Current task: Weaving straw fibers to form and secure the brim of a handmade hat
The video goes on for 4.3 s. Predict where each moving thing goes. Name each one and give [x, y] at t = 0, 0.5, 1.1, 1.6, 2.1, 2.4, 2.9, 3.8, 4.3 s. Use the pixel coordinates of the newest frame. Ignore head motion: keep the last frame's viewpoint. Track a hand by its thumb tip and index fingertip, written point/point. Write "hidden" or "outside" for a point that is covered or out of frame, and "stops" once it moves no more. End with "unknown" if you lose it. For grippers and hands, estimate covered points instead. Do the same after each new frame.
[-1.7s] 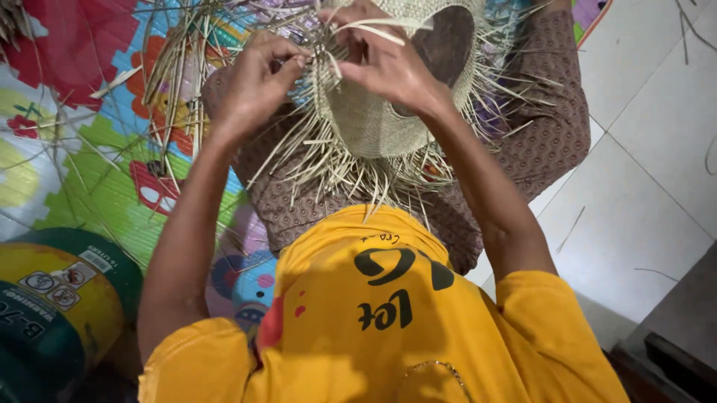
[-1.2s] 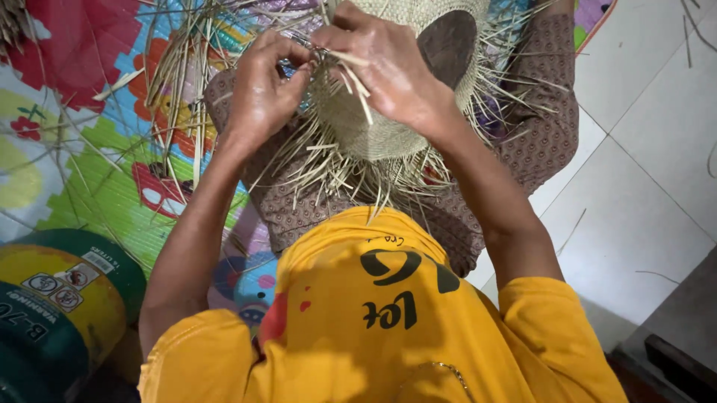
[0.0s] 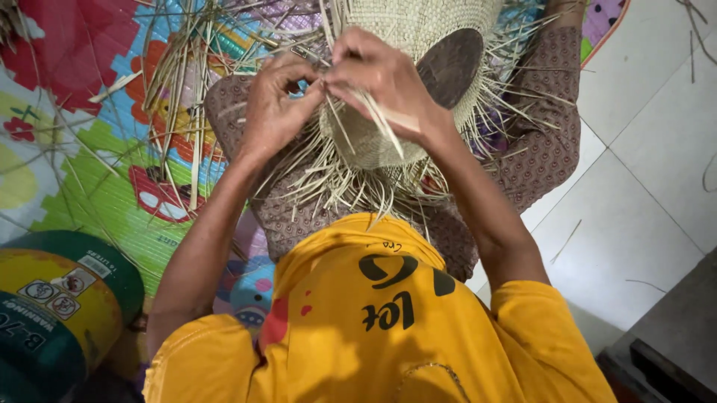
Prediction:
woven straw hat with dark round top: [408, 76] [411, 75] [413, 74] [417, 75] [415, 76] [416, 76] [416, 74] [425, 79] [429, 79]
left hand: [322, 83]/[322, 84] [325, 78]/[327, 86] [321, 76]/[322, 85] [327, 74]/[323, 85] [330, 76]/[325, 81] [334, 75]/[335, 80] [328, 71]/[331, 69] [333, 81]/[328, 75] [321, 86]/[322, 73]
right hand: [328, 85]/[331, 78] [332, 77]/[333, 73] [334, 83]/[342, 77] [327, 57]/[339, 50] [365, 102]/[344, 90] [352, 90]/[347, 68] [336, 76]/[336, 83] [342, 78]/[330, 57] [306, 127]/[306, 130]

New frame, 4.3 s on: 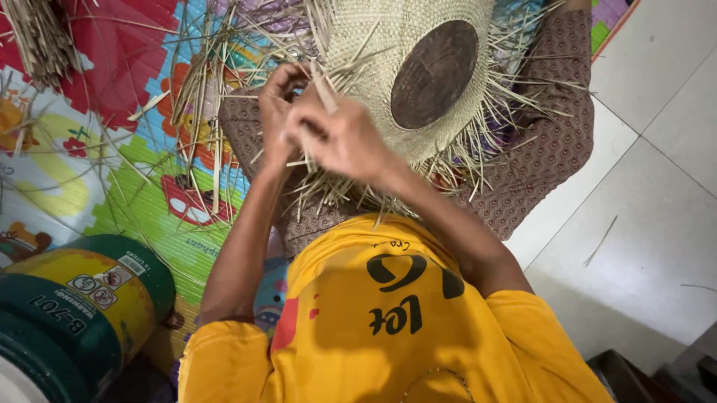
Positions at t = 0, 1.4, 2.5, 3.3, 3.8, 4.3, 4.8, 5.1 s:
left hand: [310, 86]/[311, 74] [248, 16]/outside [319, 67]/[303, 68] [316, 69]/[312, 59] [307, 77]/[305, 87] stops
right hand: [294, 123]/[293, 125] [276, 145]/[249, 110] [322, 135]/[312, 116] [327, 49]/[326, 44] [319, 71]/[310, 77] [321, 86]/[330, 86] [333, 56]/[341, 60] [347, 54]/[340, 44]

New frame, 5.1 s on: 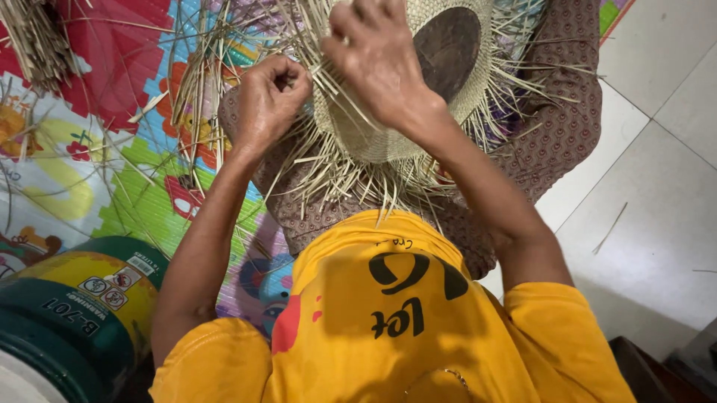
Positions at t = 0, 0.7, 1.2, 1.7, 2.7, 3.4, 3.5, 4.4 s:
left hand: [302, 79]/[305, 87] [305, 78]/[303, 87] [303, 79]/[303, 84] [302, 82]/[307, 81] [308, 66]/[307, 76] [311, 70]/[311, 68] [310, 67]/[304, 71] [318, 64]/[314, 64]
right hand: [345, 52]/[337, 42] [306, 56]/[308, 55] [324, 77]/[311, 63] [312, 73]/[314, 72] [322, 84]/[315, 74] [315, 66]/[313, 60] [323, 70]/[319, 66] [327, 59]/[321, 43]

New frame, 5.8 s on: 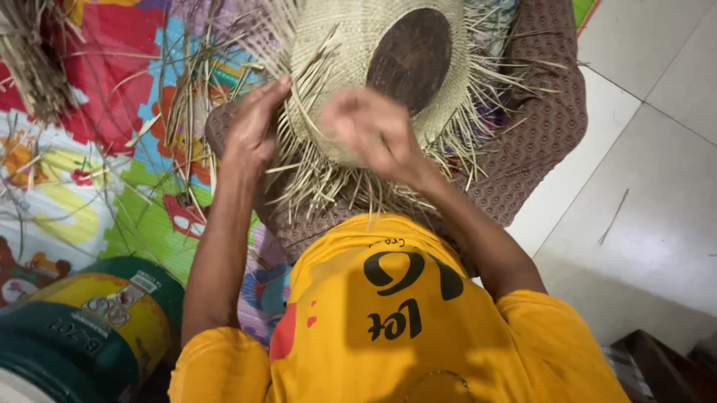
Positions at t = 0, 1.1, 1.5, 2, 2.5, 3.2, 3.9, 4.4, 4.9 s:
left hand: [294, 78]/[293, 78] [274, 97]/[286, 84] [272, 92]/[281, 92] [282, 82]/[270, 82] [276, 88]/[278, 93] [278, 87]/[274, 97] [281, 82]/[281, 96] [279, 78]/[278, 83] [282, 74]/[283, 83]
right hand: [336, 130]/[323, 130] [246, 128]/[248, 120] [231, 157]/[219, 131] [273, 63]/[265, 62] [296, 85]/[300, 91] [304, 67]/[288, 55] [289, 90]/[288, 86] [280, 63]/[279, 49] [292, 84]/[285, 83]

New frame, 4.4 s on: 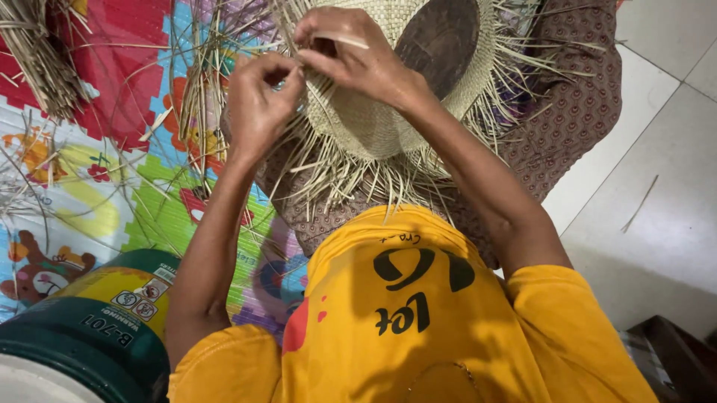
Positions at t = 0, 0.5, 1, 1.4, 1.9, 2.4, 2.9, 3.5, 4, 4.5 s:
woven straw hat with dark round top: [401, 60] [399, 60] [402, 59] [404, 58] [407, 61] [407, 63] [431, 36] [493, 18] [438, 16] [409, 21]
left hand: [297, 70]/[295, 75] [299, 66]/[301, 75] [303, 67]/[300, 67] [305, 61]/[305, 78] [308, 66]/[301, 70] [307, 66]/[305, 69] [318, 58]/[313, 57] [344, 55]/[327, 46] [273, 38]/[281, 57] [240, 65]/[243, 79]
right hand: [298, 55]/[296, 40] [311, 78]/[304, 77] [307, 50]/[305, 48] [317, 76]/[306, 70] [307, 32]/[316, 25] [334, 42]/[344, 48] [334, 86]/[336, 81] [325, 130]/[322, 111] [353, 162]/[353, 156] [564, 53]/[572, 44]

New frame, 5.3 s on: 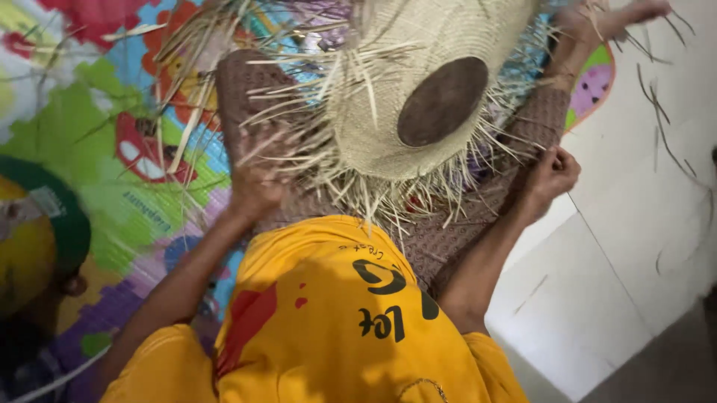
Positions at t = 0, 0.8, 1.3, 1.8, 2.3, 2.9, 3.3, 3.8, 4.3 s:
woven straw hat with dark round top: [420, 78] [420, 78] [395, 101] [396, 100] [398, 98] [395, 98] [393, 102] [394, 101] [389, 105]
left hand: [294, 178]/[293, 147] [296, 88]/[289, 92] [322, 85]/[297, 108] [323, 91]/[318, 101] [320, 96]/[317, 90] [314, 93]/[307, 97] [285, 97]/[300, 97] [296, 98]/[295, 95] [298, 98]/[292, 105]
right hand: [555, 152]/[557, 149] [416, 113]/[421, 90] [319, 140]/[323, 131] [370, 130]/[345, 141] [330, 88]/[319, 82] [299, 114]/[289, 109] [249, 125]/[246, 115] [262, 106]/[252, 80] [304, 110]/[318, 111]

